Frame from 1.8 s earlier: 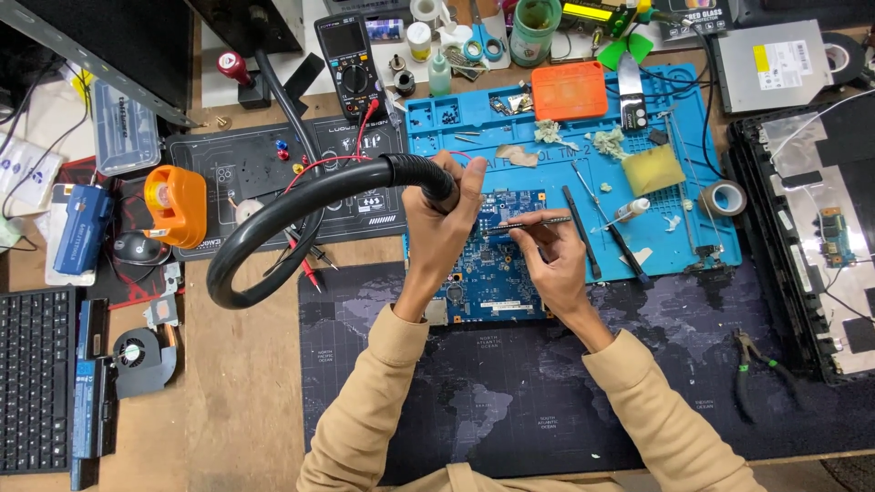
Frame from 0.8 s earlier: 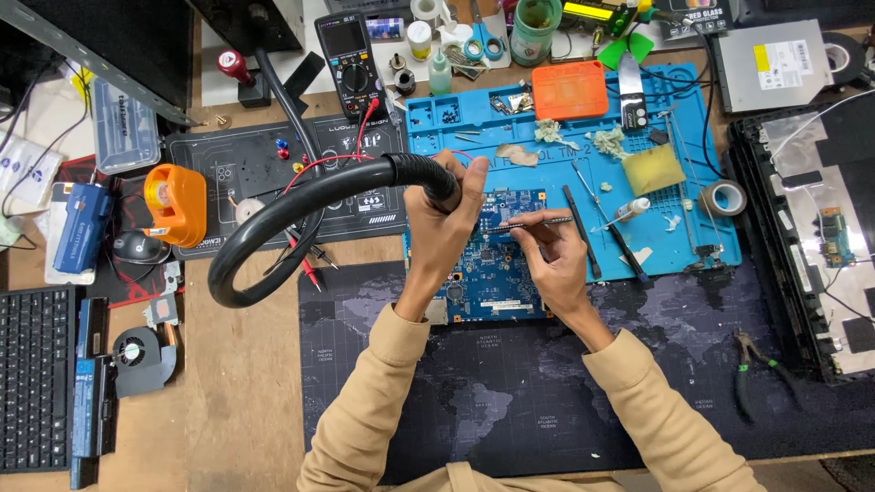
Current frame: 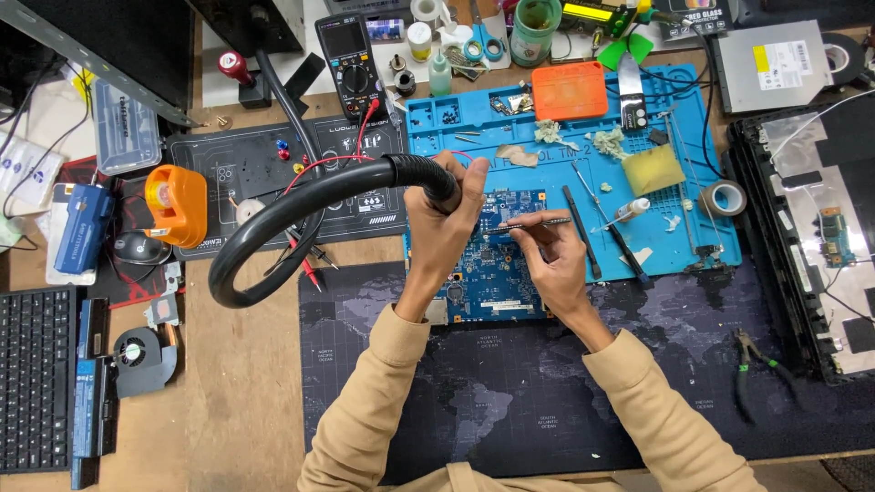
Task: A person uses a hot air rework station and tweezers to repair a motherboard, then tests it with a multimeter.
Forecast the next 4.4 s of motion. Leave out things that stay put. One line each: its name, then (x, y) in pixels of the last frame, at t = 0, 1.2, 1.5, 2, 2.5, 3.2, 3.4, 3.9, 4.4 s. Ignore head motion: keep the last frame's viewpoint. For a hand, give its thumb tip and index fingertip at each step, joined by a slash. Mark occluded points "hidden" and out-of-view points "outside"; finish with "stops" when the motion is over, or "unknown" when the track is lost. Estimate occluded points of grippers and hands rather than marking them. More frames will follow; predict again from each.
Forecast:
black hot air gun with hose: (440, 186) (409, 162) (416, 108) (427, 86) (396, 111) (426, 191) (437, 189) stops
metal tweezers: (530, 224) (559, 172) (543, 128) (531, 120) (535, 135) (533, 220) stops
left hand: (485, 162)/(475, 201) (442, 126)/(445, 164) (439, 64)/(446, 98) (454, 45)/(458, 76) (428, 67)/(434, 100) (469, 167)/(462, 203) (481, 165)/(469, 201) stops
right hand: (516, 231)/(524, 223) (548, 174)/(558, 167) (536, 130)/(545, 122) (525, 123)/(535, 115) (530, 136)/(538, 128) (520, 224)/(525, 219) (516, 225)/(523, 219) (509, 227)/(516, 219) (509, 227)/(516, 219)

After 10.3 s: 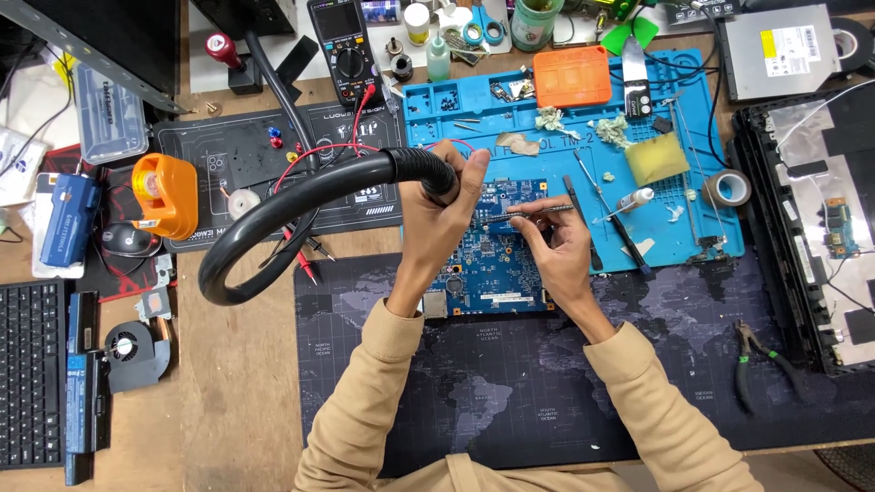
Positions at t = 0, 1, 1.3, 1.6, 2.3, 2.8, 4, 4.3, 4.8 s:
metal tweezers: (530, 212) (529, 213) (530, 213) (529, 213) (546, 208) (549, 206) (522, 213) stops
right hand: (509, 217)/(519, 208) (511, 216)/(520, 209) (511, 216)/(520, 209) (511, 217)/(520, 210) (529, 211)/(539, 204) (535, 212)/(541, 202) (508, 219)/(511, 210) stops

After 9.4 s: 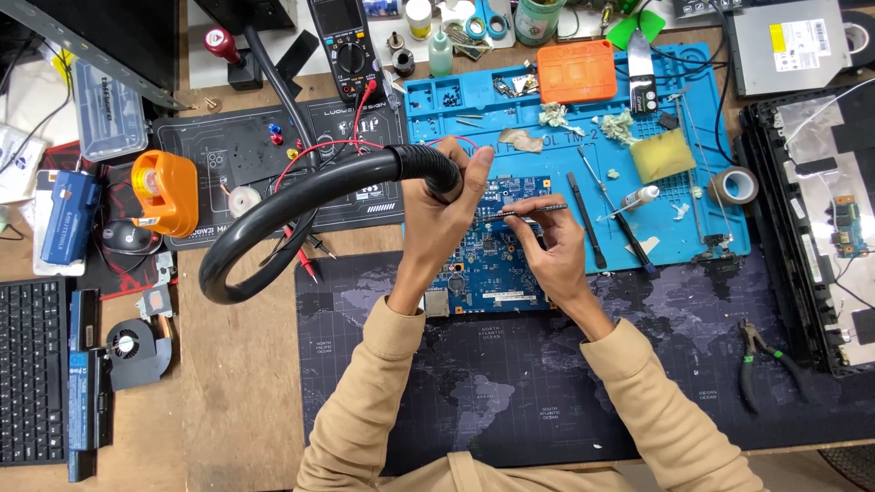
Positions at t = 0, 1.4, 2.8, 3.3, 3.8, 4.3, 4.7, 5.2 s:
black hot air gun with hose: (443, 175) (425, 177) (415, 175) (434, 175) stops
left hand: (492, 151)/(474, 190) (473, 152)/(463, 187) (460, 148)/(455, 184) (481, 148)/(470, 187) stops

